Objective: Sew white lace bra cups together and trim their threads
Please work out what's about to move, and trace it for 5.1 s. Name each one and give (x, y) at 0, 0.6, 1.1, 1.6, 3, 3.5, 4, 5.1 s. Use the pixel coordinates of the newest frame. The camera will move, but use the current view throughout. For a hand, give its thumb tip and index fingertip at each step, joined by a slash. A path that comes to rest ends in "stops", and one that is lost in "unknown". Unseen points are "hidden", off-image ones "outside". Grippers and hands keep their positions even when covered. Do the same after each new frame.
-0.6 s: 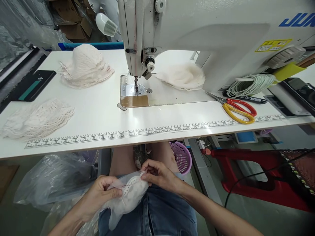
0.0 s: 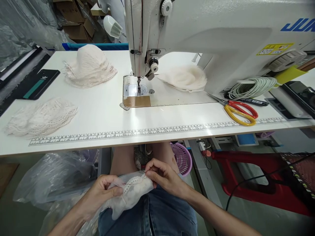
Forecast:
white lace bra cup: (132, 188) (130, 189) (130, 188) (131, 188) hidden (145, 162) (146, 171) (144, 182)
white lace bra cup with mesh lining: (125, 198) (123, 198) (123, 198) (124, 198) (182, 107) (191, 104) stops
right hand: (146, 172)/(146, 175) (144, 183)/(145, 181) (146, 175)/(147, 177) (145, 176)/(147, 178) (224, 85)/(217, 94) (152, 185)/(151, 161) (150, 165)/(148, 159) (152, 174)/(150, 175)

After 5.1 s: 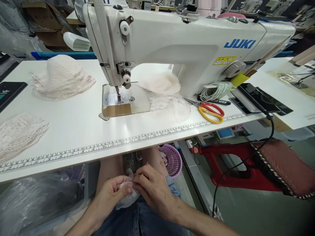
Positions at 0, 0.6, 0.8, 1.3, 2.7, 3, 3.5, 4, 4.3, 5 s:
white lace bra cup: (127, 195) (140, 189) (143, 181) (144, 180) (140, 181) (141, 181) (147, 188) (135, 189) (132, 194) (128, 204)
left hand: (136, 184)/(138, 183) (146, 179)/(144, 185) (146, 176)/(146, 180) (146, 178)/(145, 177) (135, 192)/(145, 188) (135, 193)/(145, 188) (137, 191)/(147, 188) (139, 183)/(137, 191) (135, 187)/(129, 197) (133, 204)/(124, 213)
right hand: (134, 185)/(134, 185) (156, 176)/(154, 182) (174, 161)/(170, 164) (155, 167)/(155, 166) (153, 186)/(146, 186) (152, 192)/(148, 184) (159, 181)/(159, 185) (142, 203)/(139, 174) (141, 186)/(139, 190) (139, 211)/(137, 208)

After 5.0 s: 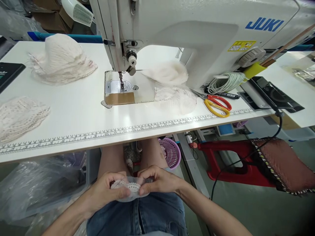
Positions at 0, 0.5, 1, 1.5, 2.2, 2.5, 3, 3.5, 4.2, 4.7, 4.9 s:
white lace bra cup: (130, 189) (131, 191) (134, 188) (137, 188) (127, 163) (119, 153) (112, 115) (114, 102) (115, 96) (110, 80) (110, 79)
left hand: (134, 189)/(125, 197) (133, 198)/(127, 199) (136, 194)/(130, 194) (142, 189)/(130, 198) (139, 159)/(130, 155) (129, 140)/(125, 140) (114, 88)/(121, 92) (111, 85)/(121, 92) (116, 83)/(122, 88) (115, 89)/(126, 96) (115, 88)/(126, 95)
right hand: (141, 196)/(138, 193) (142, 197)/(138, 192) (141, 193)/(138, 189) (149, 198)/(147, 191) (141, 152)/(134, 156) (137, 144)/(130, 146) (127, 101)/(127, 106) (125, 95)/(123, 97) (127, 91)/(125, 91) (127, 92)/(127, 95) (127, 91)/(127, 95)

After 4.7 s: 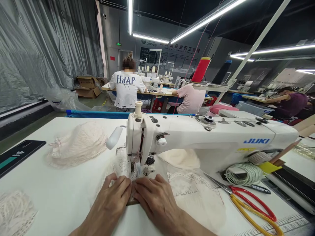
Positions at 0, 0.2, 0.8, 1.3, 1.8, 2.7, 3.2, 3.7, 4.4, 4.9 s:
white lace bra cup: (121, 170) (121, 169) (120, 181) (121, 198) hidden hidden hidden outside outside hidden
left hand: (124, 187)/(136, 194) (125, 186)/(136, 191) (123, 157)/(130, 159) (114, 202)/(104, 214) unknown
right hand: (138, 189)/(137, 192) (138, 189)/(136, 191) (139, 187)/(137, 185) (126, 230)/(130, 190) unknown

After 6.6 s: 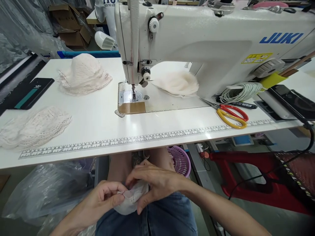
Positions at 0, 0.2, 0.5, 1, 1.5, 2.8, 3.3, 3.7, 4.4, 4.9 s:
white lace bra cup: (131, 197) (129, 192) (128, 194) (132, 195) (130, 195) (131, 201) (131, 201) (136, 197) (139, 191) (137, 194)
white lace bra cup with mesh lining: (129, 203) (127, 196) (126, 198) (129, 199) (127, 199) (129, 205) (129, 205) (135, 201) (140, 195) (137, 198)
left hand: (128, 193)/(131, 203) (125, 188)/(125, 199) (126, 193)/(129, 197) (129, 194)/(124, 200) (125, 194)/(119, 204) (124, 201)/(114, 212) (127, 200)/(122, 208) (134, 198)/(131, 199) (137, 190)/(136, 194) (136, 189)/(136, 197)
right hand: (136, 213)/(129, 188) (137, 205)/(139, 194) (135, 200)/(135, 195) (145, 207)/(145, 195) (145, 201)/(143, 197) (146, 198)/(142, 199) (145, 208)/(143, 203) (143, 202)/(143, 197) (144, 195)/(148, 194) (138, 200)/(142, 196)

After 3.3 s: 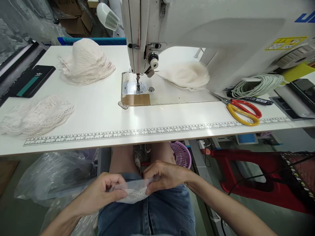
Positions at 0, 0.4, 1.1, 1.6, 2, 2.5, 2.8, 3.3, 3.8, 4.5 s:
white lace bra cup: (133, 191) (138, 188) (141, 183) (138, 186) (139, 185) (136, 185) (139, 186) (137, 179) (137, 180) (140, 183)
white lace bra cup with mesh lining: (130, 195) (136, 192) (142, 187) (139, 189) (140, 189) (137, 188) (142, 194) (134, 184) (138, 182) (139, 187)
left hand: (129, 191)/(124, 198) (136, 189)/(133, 190) (139, 182)/(138, 185) (138, 181)/(137, 188) (138, 181)/(138, 188) (136, 191)/(139, 195) (133, 186)/(135, 160) (137, 177)/(133, 181) (132, 181)/(136, 178) (136, 189)/(134, 195)
right hand: (147, 200)/(144, 194) (145, 194)/(144, 189) (146, 187)/(149, 186) (140, 191)/(144, 187) (138, 189)/(142, 187) (137, 184)/(137, 184) (138, 182)/(134, 193) (143, 170)/(138, 166) (141, 173)/(143, 174) (143, 185)/(143, 180)

